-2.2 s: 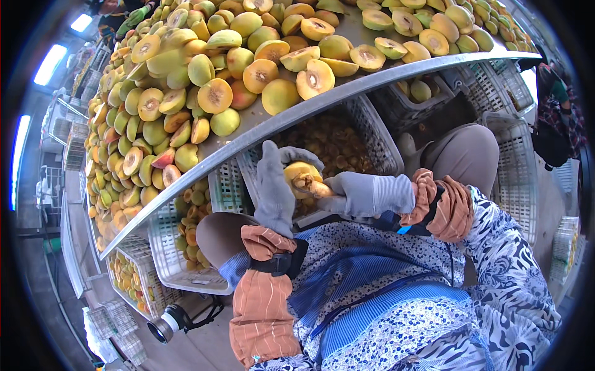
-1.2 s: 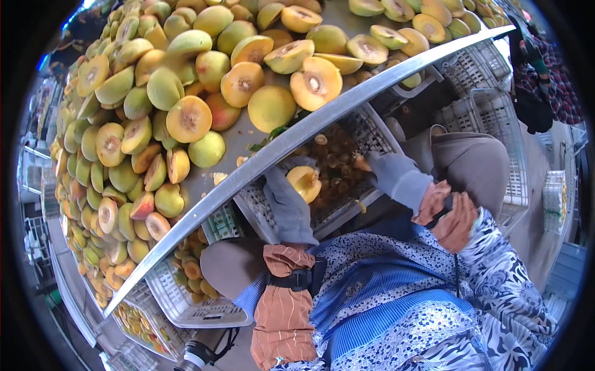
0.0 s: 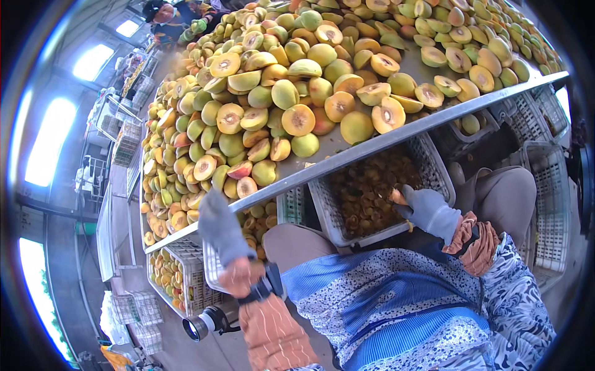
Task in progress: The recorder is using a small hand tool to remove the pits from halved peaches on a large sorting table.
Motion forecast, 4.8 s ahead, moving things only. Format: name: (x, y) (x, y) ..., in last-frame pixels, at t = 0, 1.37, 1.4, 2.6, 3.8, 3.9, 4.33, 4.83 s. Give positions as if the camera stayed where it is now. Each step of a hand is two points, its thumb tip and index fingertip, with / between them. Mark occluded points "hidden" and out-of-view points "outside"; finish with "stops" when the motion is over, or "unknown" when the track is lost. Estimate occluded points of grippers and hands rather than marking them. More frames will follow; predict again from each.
pitting tool with wooden handle: (398, 198) (387, 203) (388, 203) (376, 204) (377, 211) (377, 211) (385, 213) (374, 216)
red-blushed peach half: (240, 171) (377, 194) (378, 194) (368, 188) (369, 195) (369, 194) (376, 199) (367, 199)
left hand: (215, 190)/(213, 198) (353, 186)/(367, 178) (353, 186)/(368, 178) (340, 180)/(365, 180) (347, 182)/(371, 187) (344, 176)/(368, 182) (355, 177)/(383, 188) (340, 183)/(368, 189)
right hand: (399, 209)/(408, 198) (390, 218)/(396, 206) (390, 218)/(396, 206) (372, 217)/(372, 211) (375, 224)/(379, 218) (374, 227)/(376, 225) (383, 227)/(385, 231) (371, 231)/(380, 239)

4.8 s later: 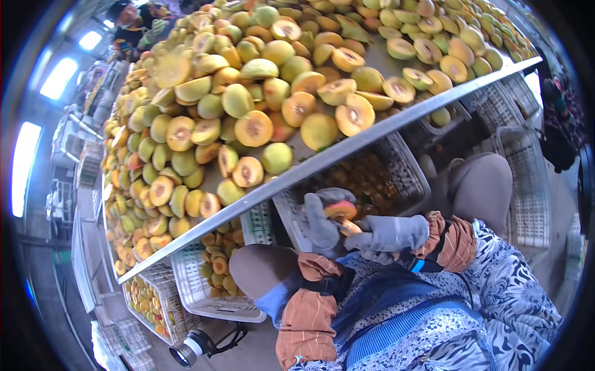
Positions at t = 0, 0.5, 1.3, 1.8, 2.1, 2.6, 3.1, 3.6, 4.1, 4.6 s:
pitting tool with wooden handle: (349, 227) (358, 229) (377, 179) (377, 197) (375, 204) (379, 186) (369, 202) (364, 204) (359, 215) (357, 219)
red-blushed peach half: (340, 212) (352, 212) (332, 201) (215, 259) hidden hidden hidden hidden hidden hidden
green-yellow peach half: (178, 200) (178, 200) (178, 200) (178, 200) (202, 201) (262, 202) (343, 196) (345, 198) (341, 207) (341, 206)
left hand: (309, 197)/(340, 200) (321, 190)/(352, 197) (326, 191)/(308, 180) (193, 252)/(182, 248) (195, 196)/(177, 189) (244, 207)/(261, 179) (327, 201)/(333, 185) (337, 205)/(335, 193) (324, 206)/(338, 195) (327, 201)/(338, 194)
right hand: (348, 243)/(358, 250) (355, 242)/(369, 251) (373, 203)/(381, 216) (375, 212)/(382, 201) (373, 221)/(383, 214) (376, 198)/(379, 204) (369, 216)/(371, 209) (362, 218)/(364, 209) (357, 232)/(358, 230) (357, 236)/(358, 222)

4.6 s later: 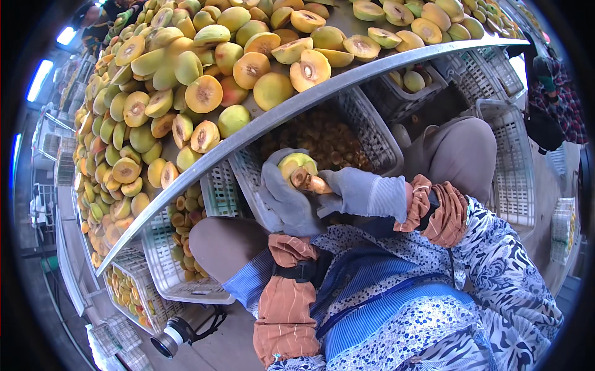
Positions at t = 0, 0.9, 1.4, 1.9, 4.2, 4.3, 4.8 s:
pitting tool with wooden handle: (318, 185) (320, 189) (324, 186) (321, 191) (338, 165) (336, 168) (323, 184)
green-yellow peach half: (297, 170) (306, 170) (308, 171) (310, 171) hidden hidden hidden
orange-yellow peach half: (169, 175) (169, 175) (169, 175) (169, 175) (165, 176) (154, 172) (289, 176)
left hand: (279, 164)/(293, 156) (286, 159)/(306, 159) (275, 146)/(310, 148) (274, 151)/(312, 152) (171, 172)/(161, 165) (161, 161)/(156, 162) (243, 169)/(285, 161)
right hand: (319, 203)/(320, 189) (316, 206)/(328, 215) (320, 199)/(328, 210) (320, 209)/(330, 218) (334, 179)/(342, 190) (333, 182)/(342, 192) (324, 200)/(327, 192)

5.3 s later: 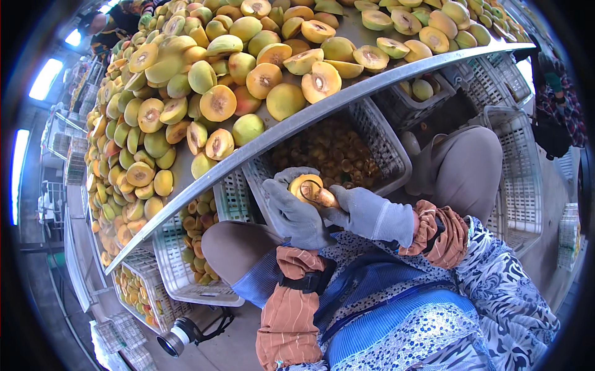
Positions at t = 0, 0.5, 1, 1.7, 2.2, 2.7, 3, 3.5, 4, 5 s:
pitting tool with wooden handle: (324, 197) (324, 200) (325, 195) (333, 204) (330, 204) (357, 158) (348, 166) (342, 173) (340, 181) (331, 193)
orange-yellow peach half: (306, 188) (307, 188) (311, 181) (322, 193) (315, 192) hidden hidden hidden hidden hidden
orange peach half: (219, 145) (219, 145) (219, 145) (219, 145) (219, 145) (219, 145) (219, 145) (225, 142) (290, 172) (314, 181)
left hand: (265, 182)/(305, 173) (274, 176)/(306, 174) (287, 185)/(306, 181) (290, 154)/(324, 178) (281, 171)/(313, 180) (336, 173)/(324, 172) (159, 225)/(145, 225) (228, 147)/(197, 137) (267, 160)/(280, 152) (309, 219)/(305, 213)
right hand: (327, 216)/(331, 201) (325, 217)/(326, 204) (320, 214)/(321, 215) (331, 219)/(333, 211) (328, 216)/(336, 227) (352, 173)/(358, 172) (346, 182)/(348, 183) (339, 188)/(340, 189) (340, 199)/(337, 193) (330, 211)/(331, 201)

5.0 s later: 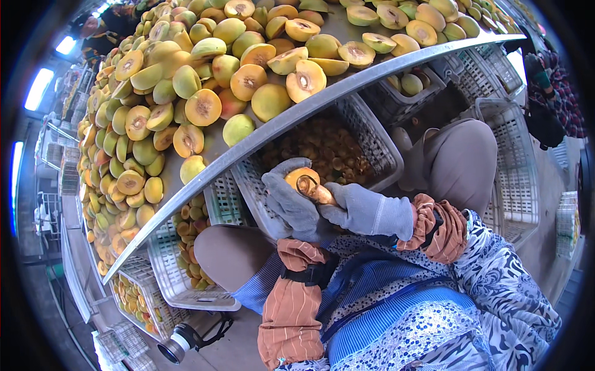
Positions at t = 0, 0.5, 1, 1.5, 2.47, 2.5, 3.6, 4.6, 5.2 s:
pitting tool with wooden handle: (321, 194) (319, 191) (319, 181) (324, 181) (327, 192) (327, 192) (326, 199) (326, 205) (347, 171)
orange peach half: (302, 182) (304, 175) (300, 169) (295, 171) (304, 183) (304, 185) (306, 187) (307, 190) hidden
left hand: (299, 221)/(296, 215) (295, 201)/(302, 197) (281, 161)/(296, 155) (263, 162)/(296, 152) (280, 158)/(308, 167) (281, 158)/(310, 168) (272, 160)/(301, 166) (274, 169)/(308, 177) (193, 231)/(204, 225)
right hand: (320, 212)/(321, 202) (314, 206)/(309, 200) (313, 196)/(313, 197) (324, 197)/(323, 192) (325, 210)/(326, 198) (324, 212)/(324, 201) (328, 214)/(330, 202) (321, 222)/(338, 226) (344, 185)/(345, 189)

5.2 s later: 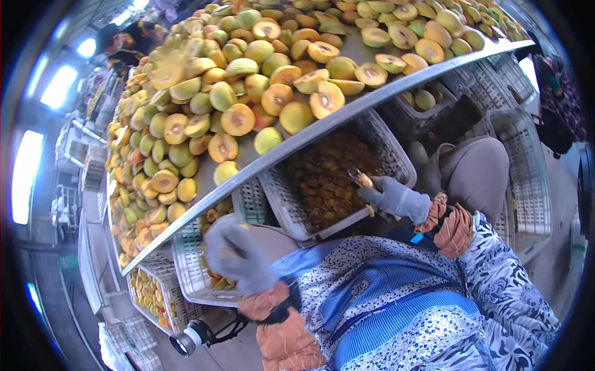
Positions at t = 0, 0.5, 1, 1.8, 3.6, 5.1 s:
pitting tool with wooden handle: (364, 181) (351, 186) (341, 193) (343, 198) (371, 174) (343, 193)
yellow peach half with pit: (223, 147) (221, 146) (309, 180) (328, 185) (293, 202) hidden
yellow-green peach half: (226, 173) (226, 173) (226, 173) (226, 173) (226, 173) (325, 186)
left hand: (226, 224)/(235, 221) (229, 143)/(212, 140) (276, 175)/(304, 161) (294, 173)/(322, 171) (281, 219)/(304, 211) (295, 172)/(327, 169)
right hand: (361, 193)/(362, 197) (347, 200)/(349, 202) (342, 209)/(343, 199) (340, 213)/(341, 204) (367, 185)/(377, 182) (342, 207)/(345, 200)

